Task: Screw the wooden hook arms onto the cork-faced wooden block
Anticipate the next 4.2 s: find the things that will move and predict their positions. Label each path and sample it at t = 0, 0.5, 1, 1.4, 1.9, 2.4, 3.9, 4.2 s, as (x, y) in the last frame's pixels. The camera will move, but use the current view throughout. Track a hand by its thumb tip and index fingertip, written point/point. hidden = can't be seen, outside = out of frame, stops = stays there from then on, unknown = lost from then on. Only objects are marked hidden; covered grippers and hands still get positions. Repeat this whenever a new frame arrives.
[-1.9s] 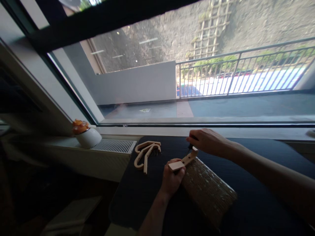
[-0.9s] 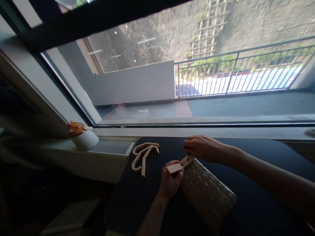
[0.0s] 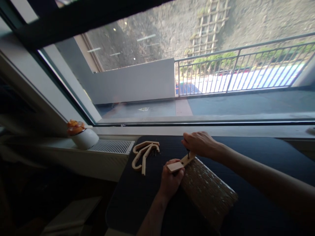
cork-faced wooden block: (209, 191) (209, 191) (209, 191) (208, 190) (209, 191) (209, 191) (207, 183) (206, 185)
wooden hook arm: (185, 161) (184, 161) (184, 161) (184, 161) (185, 161) (185, 162) (196, 188) (196, 189)
left hand: (182, 169)/(181, 162) (182, 168)/(181, 162) (182, 169)/(182, 162) (182, 169)/(182, 162) (182, 169)/(182, 162) (182, 169)/(181, 162) (191, 163)/(190, 163) (189, 163)/(190, 162)
right hand: (184, 140)/(188, 141) (185, 142)/(191, 145) (185, 143)/(189, 143) (189, 143)/(190, 143) (189, 143)/(191, 143) (188, 141)/(193, 144) (213, 176)/(210, 172) (212, 176)/(210, 173)

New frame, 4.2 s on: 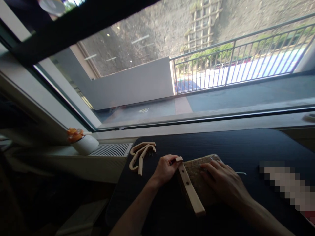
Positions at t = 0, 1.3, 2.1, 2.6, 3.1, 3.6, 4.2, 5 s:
cork-faced wooden block: (199, 180) (212, 180) (195, 170) stops
wooden hook arm: (188, 184) (207, 203) (206, 185) stops
wooden hook arm: (142, 157) (142, 157) (142, 157) (141, 153) (157, 148) (182, 149) (199, 149) (194, 160)
stubby black screwdriver: hidden hidden hidden hidden hidden (215, 157) (230, 141) (226, 151)
left hand: (181, 161)/(182, 159) (185, 199)/(189, 179) (142, 164)/(144, 163) (140, 156)/(140, 152) (157, 150)/(157, 145) (181, 154)/(182, 148) (181, 165)/(175, 148) (177, 167)/(178, 160)

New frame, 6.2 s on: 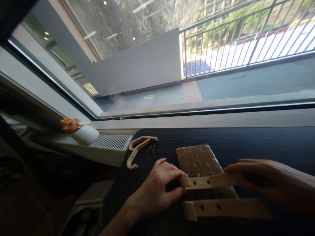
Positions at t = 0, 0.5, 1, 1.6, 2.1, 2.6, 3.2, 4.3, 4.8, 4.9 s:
left hand: (184, 191)/(187, 178) (186, 191)/(190, 179) (186, 189)/(190, 180) (186, 191)/(190, 181) (186, 190)/(189, 181) (185, 189)/(188, 180) (186, 189)/(188, 178) (143, 150)/(146, 151) (150, 148)/(151, 148) (150, 148)/(151, 148)
right hand: (235, 179)/(223, 174) (238, 177)/(231, 172) (237, 179)/(226, 172) (236, 180)/(225, 174) (236, 179)/(224, 171) (234, 177)/(223, 170) (232, 177)/(221, 169) unknown

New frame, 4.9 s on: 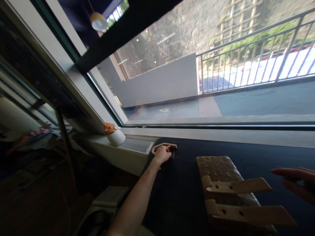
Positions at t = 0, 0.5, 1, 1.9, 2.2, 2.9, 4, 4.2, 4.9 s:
stubby black screwdriver: hidden hidden (271, 181) (279, 180) (297, 187) (308, 193) (270, 187) (269, 188) (263, 183)
small metal screw: hidden hidden hidden (218, 169) hidden hidden (236, 184) stops
left hand: (170, 154)/(171, 155) (170, 154)/(170, 155) (168, 152)/(168, 153) (217, 170)/(221, 169) (230, 180)/(235, 183) (236, 187)/(234, 192) (235, 189)/(240, 172) (236, 189)/(242, 169) (236, 189)/(232, 189)

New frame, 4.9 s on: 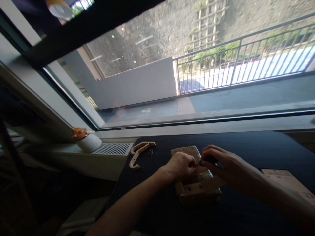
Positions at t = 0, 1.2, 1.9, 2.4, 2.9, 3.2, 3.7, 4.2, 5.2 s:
stubby black screwdriver: (209, 159) (204, 153) (198, 152) (197, 152) (195, 151) (195, 151) (196, 151) (197, 150) (195, 151)
right hand: (203, 162)/(202, 164) (198, 156)/(197, 157) (191, 155)/(193, 157) (191, 155)/(192, 157) (193, 154)/(192, 155) (192, 153)/(192, 154) (194, 153)/(193, 155) (194, 154)/(194, 155) (191, 154)/(190, 155)

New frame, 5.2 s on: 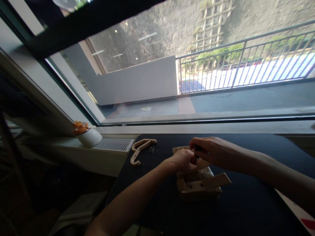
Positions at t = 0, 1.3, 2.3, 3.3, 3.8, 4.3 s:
right hand: (194, 153)/(193, 154) (197, 156)/(196, 156) (194, 154)/(197, 155) (193, 148)/(196, 152) (194, 152)/(199, 152) (194, 150)/(200, 152)

